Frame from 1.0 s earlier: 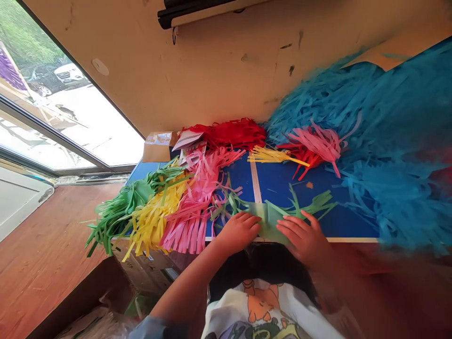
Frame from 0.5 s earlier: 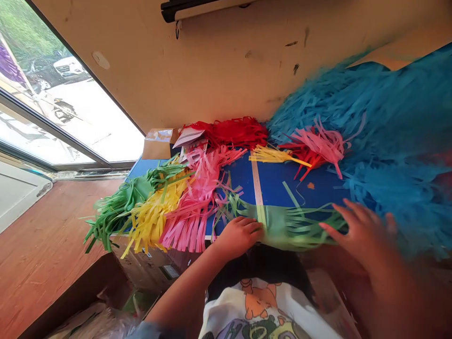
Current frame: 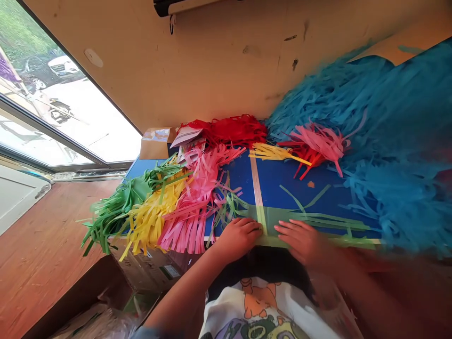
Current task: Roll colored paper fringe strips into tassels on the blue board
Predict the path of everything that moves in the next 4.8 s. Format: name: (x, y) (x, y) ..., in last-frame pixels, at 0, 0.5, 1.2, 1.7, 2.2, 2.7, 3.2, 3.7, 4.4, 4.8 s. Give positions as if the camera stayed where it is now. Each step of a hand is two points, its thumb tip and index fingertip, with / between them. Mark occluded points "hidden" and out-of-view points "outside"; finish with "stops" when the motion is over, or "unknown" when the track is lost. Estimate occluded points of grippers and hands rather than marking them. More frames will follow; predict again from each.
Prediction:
green fringed tissue paper strip: (272, 221) (271, 219) (272, 216) (272, 216) (269, 215) (269, 214) (268, 212) stops
left hand: (257, 241)/(262, 232) (258, 224)/(252, 225) (256, 213)/(249, 215) (253, 214)/(250, 214) (251, 213)/(248, 212) (249, 210)/(246, 211) (244, 212)/(246, 210) stops
right hand: (288, 243)/(276, 238) (285, 224)/(284, 229) (293, 213)/(290, 216) (287, 207)/(285, 209) (285, 206)/(285, 210) (284, 203)/(285, 207) (283, 201)/(284, 204) (283, 199)/(283, 202) (275, 201)/(276, 204) (278, 202)/(279, 203)

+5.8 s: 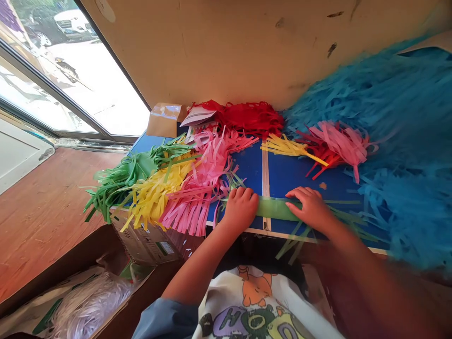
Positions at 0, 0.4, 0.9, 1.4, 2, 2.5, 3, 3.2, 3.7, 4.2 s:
green fringed tissue paper strip: (273, 208) (272, 210) (276, 210) (276, 210) (274, 208) (275, 207) (285, 209) (281, 208) (276, 206) (283, 208)
left hand: (253, 201)/(253, 201) (253, 201)/(251, 202) (254, 199)/(251, 201) (254, 199)/(251, 201) (252, 199)/(250, 199) (252, 197)/(250, 196) (295, 235)/(285, 203) (282, 234)/(270, 201) (271, 227)/(267, 200) (266, 223)/(270, 200)
right hand: (288, 202)/(286, 200) (289, 203)/(289, 206) (297, 208)/(298, 209) (301, 203)/(300, 208) (296, 201)/(298, 206) (300, 202)/(300, 200) (302, 201)/(301, 195) (301, 202)/(299, 196) (282, 204)/(287, 181) (248, 225)/(260, 197)

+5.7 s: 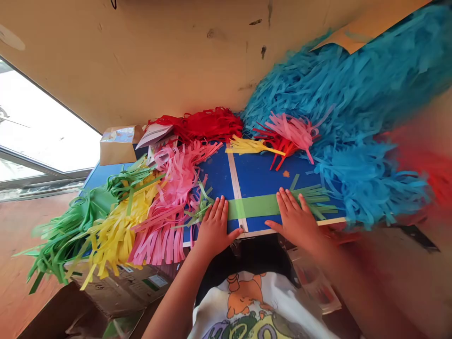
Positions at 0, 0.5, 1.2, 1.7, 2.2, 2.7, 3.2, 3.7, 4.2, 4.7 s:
left hand: (241, 228)/(227, 201) (241, 227)/(228, 201) (241, 227)/(228, 201) (239, 227)/(227, 202) (240, 228)/(225, 202) (243, 220)/(246, 207) (244, 218)/(249, 209) (239, 217)/(241, 216) (245, 223)/(245, 222) (243, 223)/(243, 223)
right hand: (265, 219)/(278, 193) (299, 206)/(318, 185) (266, 233)/(274, 206) (246, 222)/(261, 195) (254, 217)/(266, 193) (259, 215)/(271, 192) (260, 213)/(253, 209) (261, 210)/(259, 214) (259, 223)/(254, 217) (279, 217)/(285, 199)

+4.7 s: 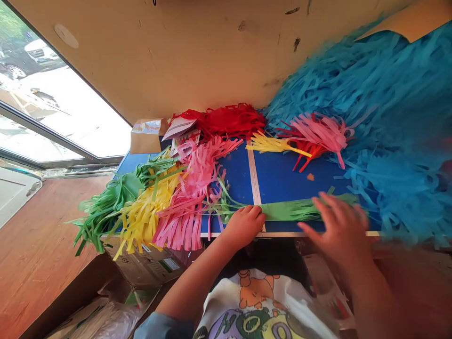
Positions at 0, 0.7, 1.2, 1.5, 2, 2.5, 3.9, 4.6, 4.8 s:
green fringed tissue paper strip: (274, 211) (268, 207) (268, 206) (268, 203) (273, 205) (271, 208) (263, 208) (270, 205) (269, 207)
left hand: (260, 221)/(259, 220) (252, 208)/(247, 210) (250, 205)/(246, 207) (251, 202)/(245, 204) (265, 202)/(258, 194) (259, 208)/(254, 211) (230, 206)/(234, 200) (279, 238)/(262, 203) (270, 239)/(260, 204)
right hand: (301, 219)/(308, 201) (278, 201)/(281, 205) (282, 198)/(286, 203) (282, 196)/(286, 203) (282, 198)/(285, 202) (281, 199)/(284, 203) (291, 196)/(290, 187) (294, 195)/(293, 191) (270, 211)/(268, 193)

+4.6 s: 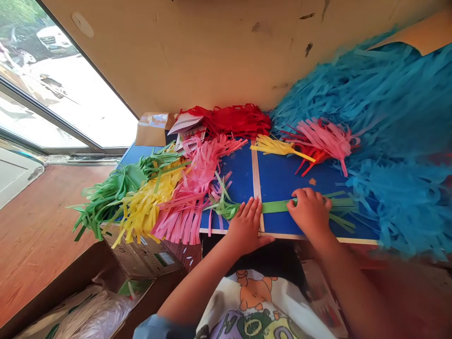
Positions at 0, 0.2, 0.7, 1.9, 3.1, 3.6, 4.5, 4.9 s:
left hand: (278, 240)/(264, 204) (269, 241)/(262, 206) (261, 237)/(249, 205) (266, 215)/(266, 214) (262, 211)/(260, 212) (253, 207)/(251, 208) (247, 202)/(246, 201) (246, 201)/(245, 199)
right hand: (297, 199)/(295, 195) (272, 212)/(271, 195) (279, 228)/(290, 205) (284, 212)/(282, 218) (282, 213)/(281, 213) (288, 206)/(289, 211) (301, 203)/(296, 196) (240, 231)/(247, 205)

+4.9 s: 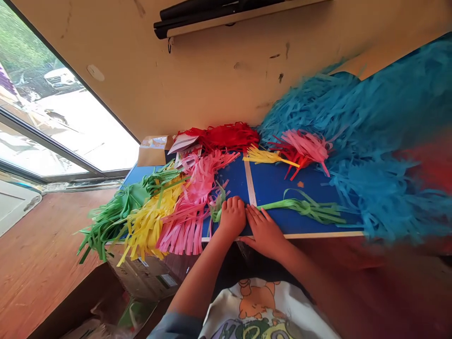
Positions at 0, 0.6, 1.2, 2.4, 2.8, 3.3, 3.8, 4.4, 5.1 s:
left hand: (243, 207)/(243, 205) (243, 206)/(245, 204) (253, 239)/(244, 210) (257, 216)/(256, 217) (246, 214)/(245, 215) (243, 213)/(242, 212) (255, 213)/(252, 210) (256, 211)/(252, 209) (252, 209)/(242, 205)
right hand: (240, 236)/(244, 211) (262, 228)/(272, 204) (262, 224)/(272, 206) (264, 211)/(268, 216) (271, 210)/(272, 214) (279, 209)/(279, 213) (283, 210)/(283, 215) (269, 208)/(272, 213) (278, 208)/(287, 211)

